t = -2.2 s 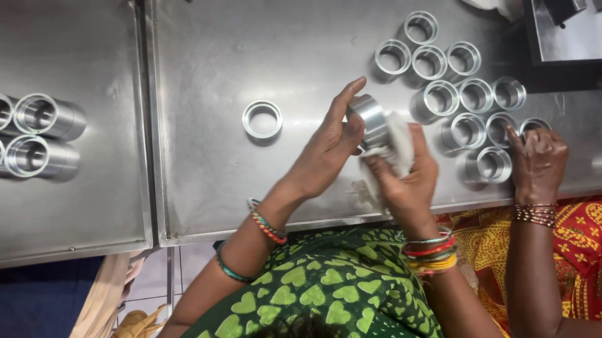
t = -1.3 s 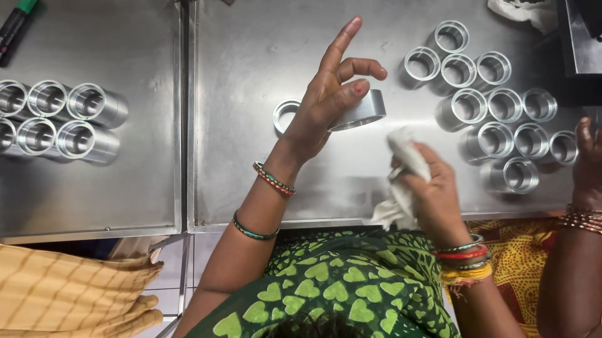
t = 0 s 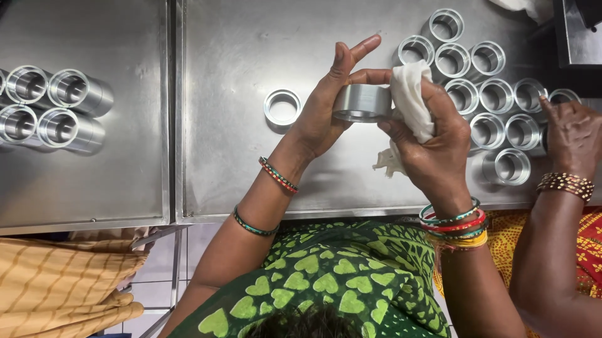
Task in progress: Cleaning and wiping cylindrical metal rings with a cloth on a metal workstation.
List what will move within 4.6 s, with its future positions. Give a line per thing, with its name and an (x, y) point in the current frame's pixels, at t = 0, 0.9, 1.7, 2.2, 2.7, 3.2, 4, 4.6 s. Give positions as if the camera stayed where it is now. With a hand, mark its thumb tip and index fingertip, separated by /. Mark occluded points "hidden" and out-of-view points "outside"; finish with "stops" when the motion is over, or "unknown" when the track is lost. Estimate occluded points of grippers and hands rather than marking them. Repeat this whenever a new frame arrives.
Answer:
white cloth: (410, 105) (340, 148) (360, 91) (393, 202) (425, 206) (431, 207) (445, 229) (452, 186)
shiny metal ring: (362, 102) (369, 98) (345, 84) (352, 99) (292, 113) (248, 108) stops
shiny metal ring: (486, 131) (486, 131) (486, 131) (486, 131) (486, 131) (486, 131) (486, 131) (385, 133)
left hand: (332, 49)/(375, 39) (370, 70)/(384, 61) (340, 58)/(353, 79) (363, 92)/(360, 97) (296, 64)/(278, 65) (265, 130)/(249, 101) (368, 113)/(382, 100) (385, 161)/(382, 158)
right hand: (377, 125)/(403, 81) (349, 156)/(357, 110) (368, 112)/(349, 96) (388, 196)/(368, 158) (420, 203)/(409, 165) (426, 207)/(411, 171) (459, 207)/(429, 183) (449, 166)/(448, 150)

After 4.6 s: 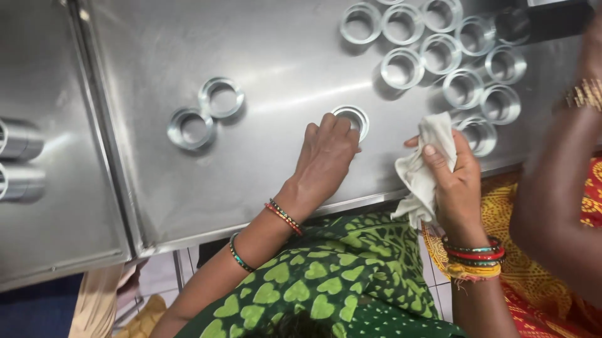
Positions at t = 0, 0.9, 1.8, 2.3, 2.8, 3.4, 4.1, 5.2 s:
white cloth: (425, 169) (348, 204) (336, 156) (418, 172) (439, 166) (425, 137) (368, 119) (387, 171)
shiny metal ring: (349, 124) (342, 151) (314, 130) (260, 128) (243, 136) stops
shiny metal ring: (402, 69) (402, 69) (402, 69) (402, 69) (393, 74) (378, 62) (372, 70) (310, 44)
left hand: (355, 151)/(352, 148) (339, 176)/(340, 164) (322, 126)/(320, 95) (300, 149)/(300, 122) (386, 99)/(383, 78) (398, 79)/(369, 28) (387, 73)/(369, 82) (315, 71)/(289, 2)
right hand: (419, 149)/(417, 131) (348, 164)/(337, 137) (335, 169)/(317, 138) (412, 177)/(407, 150) (429, 161)/(435, 135) (418, 136)/(422, 109) (376, 127)/(365, 86) (382, 169)/(376, 144)

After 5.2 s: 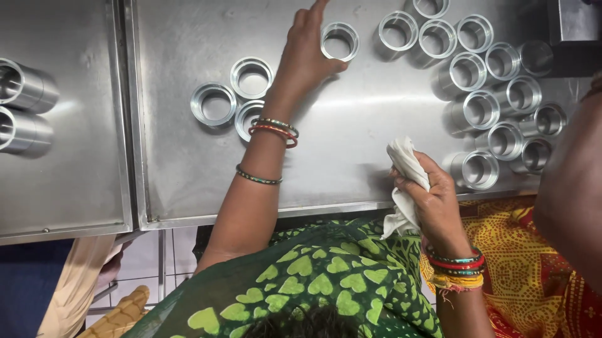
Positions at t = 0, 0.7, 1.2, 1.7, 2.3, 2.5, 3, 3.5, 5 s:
white cloth: (404, 183) (384, 154) (383, 158) (408, 185) (362, 189) (335, 207) (418, 165) (395, 164) (345, 187)
shiny metal ring: (340, 42) (364, 151) (373, 171) (386, 153) (382, 174) (331, 149) stops
shiny metal ring: (481, 110) (481, 110) (481, 110) (481, 110) (481, 110) (481, 110) (402, 164) (385, 172) (347, 174)
shiny metal ring: (398, 31) (398, 31) (398, 31) (398, 31) (398, 31) (398, 31) (398, 31) (398, 31) (417, 47)
left hand: (341, 70)/outside (362, 163)/(360, 152) (380, 190)/(379, 181) (364, 172)/(367, 147) (351, 152)/(385, 127) (408, 154)/(451, 138) (399, 178)/(400, 164) (395, 199)/(393, 186) (383, 81)/(415, 56)
right hand: (399, 181)/(396, 154) (398, 167)/(407, 132) (383, 169)/(378, 141) (388, 178)/(398, 144) (368, 204)/(366, 177) (351, 216)/(341, 195) (421, 183)/(430, 152) (393, 179)/(391, 144) (361, 205)/(345, 181)

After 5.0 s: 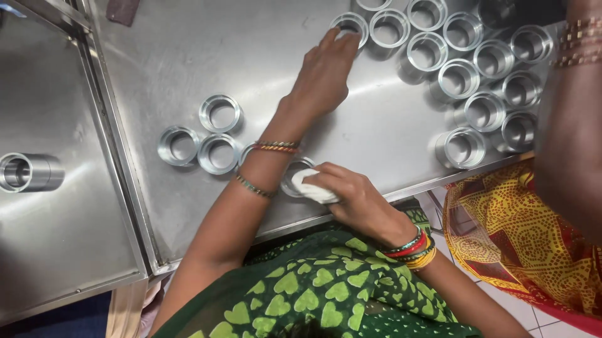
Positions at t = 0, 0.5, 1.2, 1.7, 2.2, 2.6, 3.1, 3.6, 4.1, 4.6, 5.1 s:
white cloth: (314, 186) (351, 146) (365, 188) (369, 162) (353, 164) (388, 140) (373, 194) (378, 161) (325, 167) (400, 122) (353, 137)
shiny metal ring: (297, 177) hidden hidden (310, 182) stops
shiny metal ring: (349, 31) (343, 161) (354, 156) (338, 134) (260, 98) stops
shiny metal ring: (388, 29) (388, 29) (388, 29) (388, 29) (379, 41) (391, 154) (380, 160) (342, 134) (316, 128) (292, 123) (292, 123)
shiny metal ring: (427, 52) (427, 52) (427, 52) (427, 52) (427, 52) (427, 52) (427, 52) (427, 52) (427, 52) (386, 103) (343, 149)
left hand: (330, 73)/(351, 40) (344, 174)/(346, 161) (351, 186)/(350, 171) (325, 143)/(332, 94) (361, 86)/(378, 61) (375, 171)/(372, 159) (372, 186)/(372, 171) (338, 147)/(347, 106) (357, 90)/(391, 57) (373, 129)/(371, 120) (362, 165)/(361, 156)
right hand: (335, 199)/(311, 181) (353, 159)/(346, 128) (356, 162)/(346, 139) (344, 159)/(354, 128) (371, 183)/(348, 151) (379, 153)/(383, 124) (374, 163)/(365, 139) (357, 159)/(363, 127) (335, 177)/(321, 153) (396, 145)/(400, 106) (365, 153)/(351, 121)

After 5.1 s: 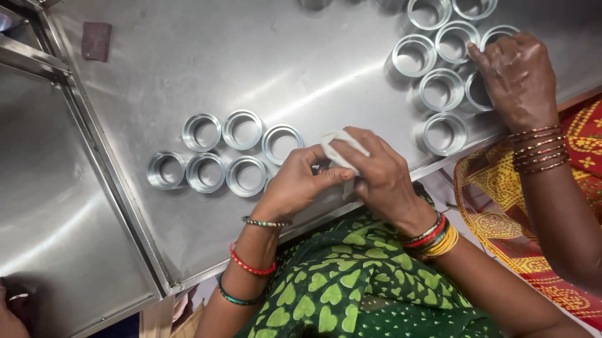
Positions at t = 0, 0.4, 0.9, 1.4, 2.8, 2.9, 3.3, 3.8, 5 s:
white cloth: (342, 148) (371, 163) (366, 173) (346, 203) (395, 165) (386, 165) (379, 155) (328, 152) (394, 130)
shiny metal ring: (329, 164) (350, 148) (342, 141) (303, 159) hidden hidden hidden (302, 153) (300, 123)
shiny metal ring: (414, 55) (414, 55) (414, 55) (422, 75) (342, 135) (336, 137) (316, 140) (267, 125) (267, 125)
left hand: (353, 177)/(352, 166) (349, 176)/(343, 159) (324, 153)/(336, 111) (395, 110)/(425, 84) (346, 147)/(351, 114) (336, 145)/(347, 99) (323, 139)/(332, 101) (315, 175)/(287, 146) (270, 118)/(304, 85)
right hand: (356, 164)/(339, 134) (366, 158)/(356, 132) (345, 171)/(350, 140) (353, 198)/(337, 181) (370, 155)/(380, 116) (368, 157)/(377, 120) (354, 151)/(362, 114) (328, 164)/(316, 145) (376, 117)/(376, 89)

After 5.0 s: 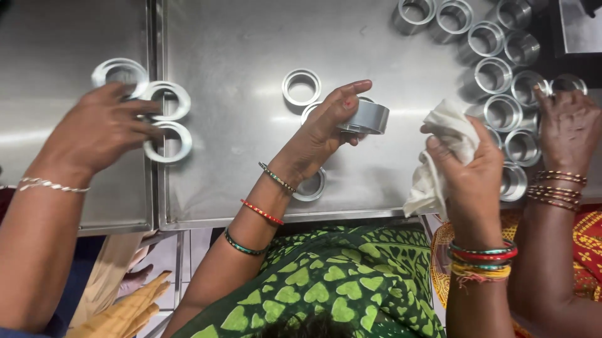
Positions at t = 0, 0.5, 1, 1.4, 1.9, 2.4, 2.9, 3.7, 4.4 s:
white cloth: (440, 155) (400, 135) (401, 140) (384, 162) (389, 213) (421, 192) (481, 205) (403, 164) (427, 185)
shiny metal ring: (365, 116) (364, 117) (376, 109) (355, 128) (369, 119) (312, 146) (325, 136) stops
shiny metal ring: (464, 184) (464, 184) (464, 184) (464, 184) (464, 184) (464, 184) (461, 178) (428, 165) (428, 148)
left hand: (348, 100)/(373, 88) (352, 89)/(372, 102) (355, 98)/(377, 91) (374, 104)/(370, 109) (381, 108)/(390, 107) (338, 164)/(329, 132) (418, 215)/(437, 201) (412, 192)/(410, 183) (387, 165)/(410, 119)
right hand: (429, 137)/(437, 114) (376, 134)/(396, 100) (372, 136)/(393, 110) (377, 156)/(368, 132) (385, 213)/(369, 203) (419, 192)/(419, 158) (471, 193)/(479, 168) (407, 178)/(405, 144) (414, 182)/(424, 151)

